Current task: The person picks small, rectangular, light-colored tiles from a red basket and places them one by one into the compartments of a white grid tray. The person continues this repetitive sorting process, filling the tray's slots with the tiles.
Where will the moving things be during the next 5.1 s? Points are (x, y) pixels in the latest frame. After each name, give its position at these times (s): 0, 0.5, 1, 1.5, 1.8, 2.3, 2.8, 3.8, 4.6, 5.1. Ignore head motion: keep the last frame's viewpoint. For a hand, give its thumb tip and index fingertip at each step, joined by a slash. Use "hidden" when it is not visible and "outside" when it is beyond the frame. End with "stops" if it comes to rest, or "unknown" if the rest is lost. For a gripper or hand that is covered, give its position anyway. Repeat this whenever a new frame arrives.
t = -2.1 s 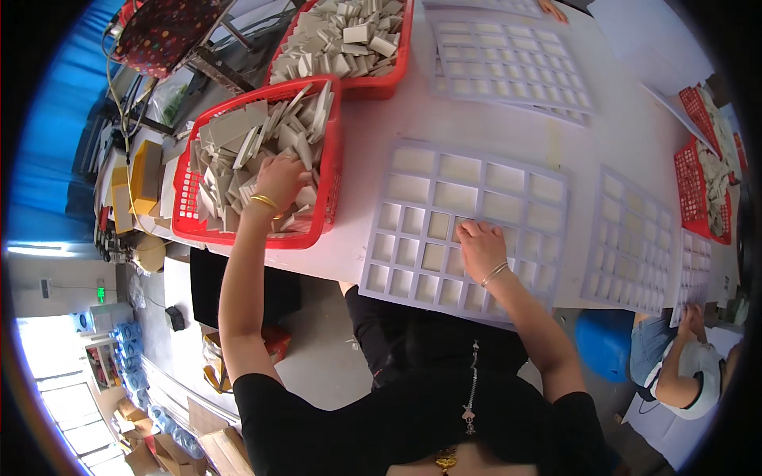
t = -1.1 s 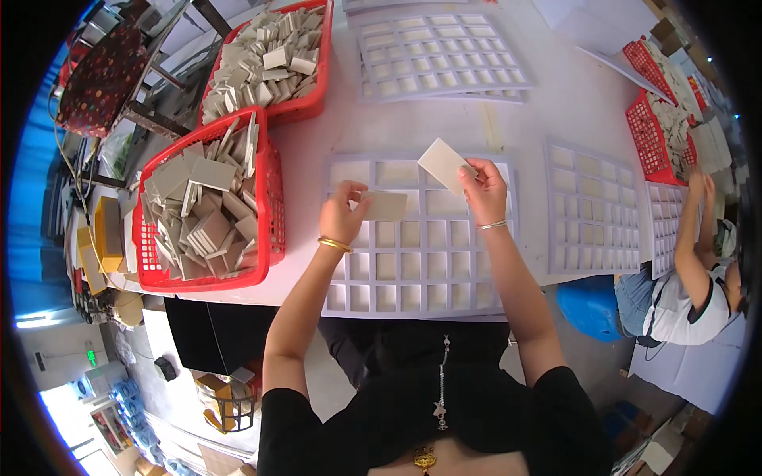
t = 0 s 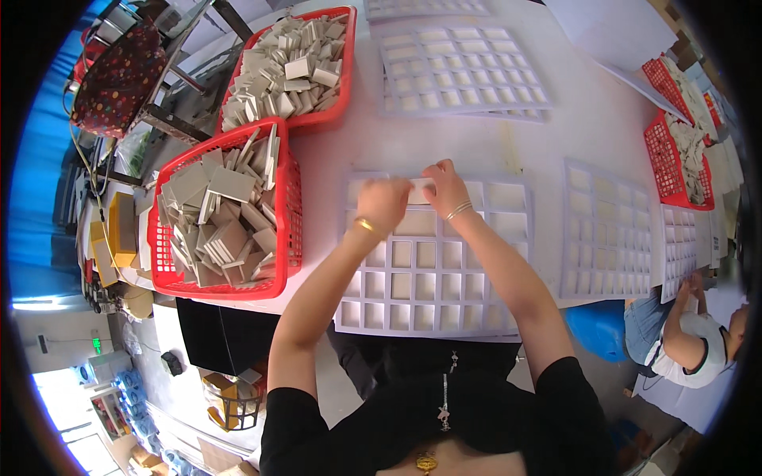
white grid tray: (435, 255) (435, 255) (435, 255) (435, 255) (435, 255) (435, 255) (438, 253) (618, 255) stops
small beige tile: hidden hidden (401, 155) (436, 259) (425, 283) (426, 282) (420, 284) hidden hidden hidden
large beige tile: hidden hidden hidden hidden hidden hidden hidden hidden (277, 151) (249, 131)
large beige tile: hidden hidden hidden hidden hidden hidden hidden hidden (279, 148) (251, 125)
left hand: (402, 191)/(406, 190) (327, 88)/(323, 72) (396, 155)/(389, 150) (365, 263)/(361, 250) (347, 301)/(337, 289) (347, 297)/(334, 281) (338, 293)/(326, 276) (542, 294)/(539, 254) (268, 169)/(255, 154) (254, 149)/(243, 148)
right hand: (427, 187)/(428, 182) (429, 203)/(424, 198) (427, 199)/(426, 191) (440, 257)/(440, 245) (432, 284)/(427, 274) (433, 295)/(428, 285) (516, 285)/(530, 272) (673, 268)/(689, 269) (537, 228)/(540, 214) (526, 255)/(528, 244)

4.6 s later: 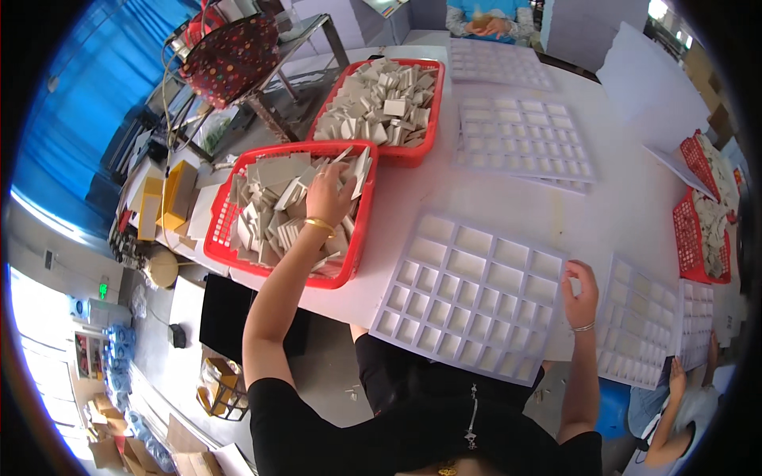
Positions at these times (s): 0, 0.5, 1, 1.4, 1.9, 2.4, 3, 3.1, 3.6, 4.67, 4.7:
large beige tile: (361, 170) (341, 145) (461, 319) (459, 266) (466, 266) stops
large beige tile: (364, 168) (345, 140) (475, 302) (508, 284) (526, 263) (478, 241) stops
small beige tile: hidden hidden hidden hidden hidden hidden hidden hidden hidden (438, 164) (448, 178)
small beige tile: hidden hidden hidden hidden hidden hidden hidden hidden hidden (438, 167) (448, 181)
small beige tile: hidden hidden hidden hidden hidden hidden hidden hidden hidden (440, 171) (449, 185)
small beige tile: hidden hidden hidden hidden hidden hidden hidden hidden hidden (444, 189) (454, 203)
left hand: (353, 182)/(343, 166) (343, 162)/(332, 158) (447, 297)/(455, 300) (446, 265)/(443, 259) (451, 259)/(461, 250) (461, 290)/(470, 276) (465, 293)/(473, 277) (465, 291)/(472, 278) (407, 139)/(408, 125) (435, 165)/(434, 155) (445, 182)/(445, 171)
right hand: (566, 278)/(570, 267) (553, 301)/(556, 292) (466, 318)/(477, 290) (514, 289)/(522, 278) (534, 275)/(544, 261) (487, 244)/(493, 237) (479, 252)/(479, 245) (478, 256)/(477, 250) (475, 260)/(474, 253) (485, 224)/(480, 222) (487, 222)/(481, 220)

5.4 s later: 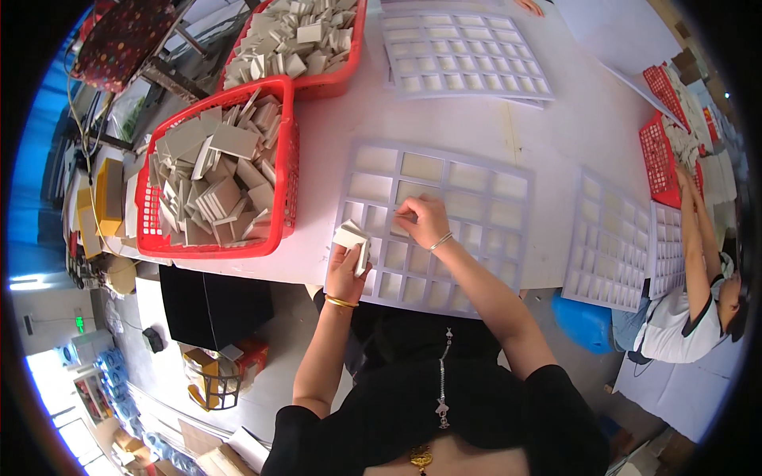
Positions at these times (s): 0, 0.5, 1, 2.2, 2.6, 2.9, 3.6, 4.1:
small beige tile: (349, 236) (376, 237) (424, 227) hidden (425, 229) stops
small beige tile: (354, 233) (379, 233) (373, 234) (398, 239) (396, 259) stops
small beige tile: (362, 258) (380, 267) (370, 265) (387, 272) (364, 277) (372, 271) (420, 263) (421, 262)
left hand: (356, 245)/(355, 234) (377, 248)/(379, 238) (365, 244)/(363, 239) (378, 250)/(375, 242) (355, 256)/(352, 252) (362, 251)/(360, 249) (350, 262)/(347, 256) (330, 263)/(321, 251)
right hand: (397, 220)/(403, 213) (393, 227)/(394, 219) (429, 224)/(430, 218) (407, 242)/(407, 230) (400, 256)/(400, 249) (403, 252)/(402, 245) (427, 261)/(428, 256) (447, 262)/(455, 237)

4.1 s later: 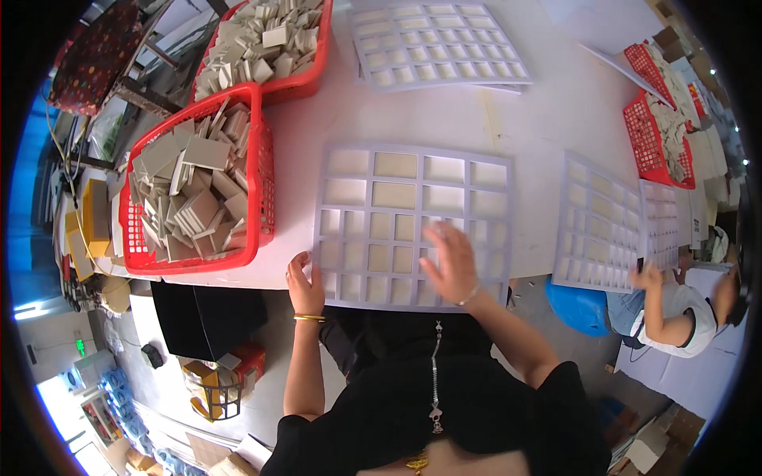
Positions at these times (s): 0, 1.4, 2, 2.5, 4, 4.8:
white grid tray: hidden (429, 19) (436, 21) (440, 58) (423, 191) (423, 191)
white grid tray: (438, 45) (438, 45) (444, 61) (446, 107) (429, 288) (429, 288)
left hand: (314, 267)/(303, 255) (387, 193)/(380, 181) (352, 90)/(336, 85) (327, 125)/(333, 126) (211, 233)/(199, 201) (207, 232)/(196, 223)
right hand: (430, 257)/(436, 231) (558, 166)/(571, 152) (515, 97)/(522, 100) (524, 139)/(525, 142) (557, 228)/(572, 211) (491, 222)/(498, 198)

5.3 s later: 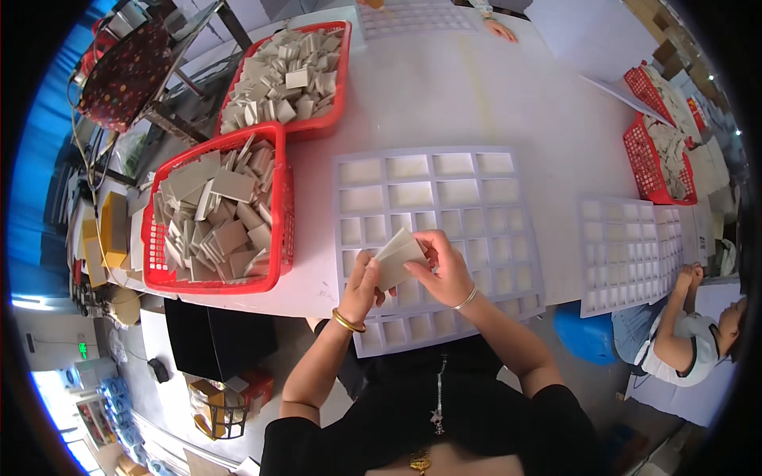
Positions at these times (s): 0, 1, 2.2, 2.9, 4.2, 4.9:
large beige tile: (393, 264) (422, 199) (417, 200) stops
large beige tile: (401, 255) (450, 166) (409, 175) (405, 178) hidden (411, 176)
small beige tile: hidden hidden hidden hidden (344, 134) (402, 236)
small beige tile: hidden hidden hidden hidden (342, 137) (386, 247)
small beige tile: hidden hidden hidden hidden (341, 139) (382, 251)
small beige tile: hidden hidden hidden hidden (340, 141) (381, 254)
left hand: (379, 264)/(382, 264) (402, 202)/(404, 195) (389, 221)/(400, 213) (282, 105)/(267, 97) (329, 137)/(326, 124) (382, 242)/(377, 237)
right hand: (410, 268)/(414, 234) (469, 166)/(471, 157) (432, 182)/(418, 172) (423, 189)/(414, 181) (396, 168)/(409, 139) (413, 243)/(410, 238)

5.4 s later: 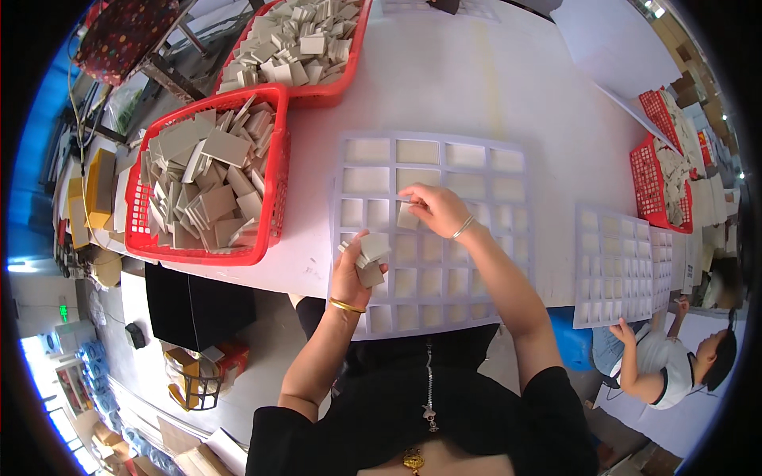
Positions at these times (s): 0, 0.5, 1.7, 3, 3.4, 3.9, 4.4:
small beige tile: (375, 246) (381, 240) hidden (431, 224) stops
small beige tile: (367, 257) (346, 249) (393, 261) hidden hidden hidden (426, 260)
small beige tile: (370, 274) (356, 265) (397, 282) (406, 255) stops
left hand: (356, 240)/(366, 234) (347, 236)/(343, 232) (374, 237)/(401, 239) (399, 257)/(398, 251) (332, 262)/(335, 257) (330, 284)/(325, 282) (327, 287)/(324, 279)
right hand: (412, 208)/(413, 204) (408, 222)/(407, 214) (411, 248)/(414, 228) (416, 260)/(418, 251) (410, 255)/(411, 251) (427, 260)/(424, 245) (526, 261)/(536, 254)

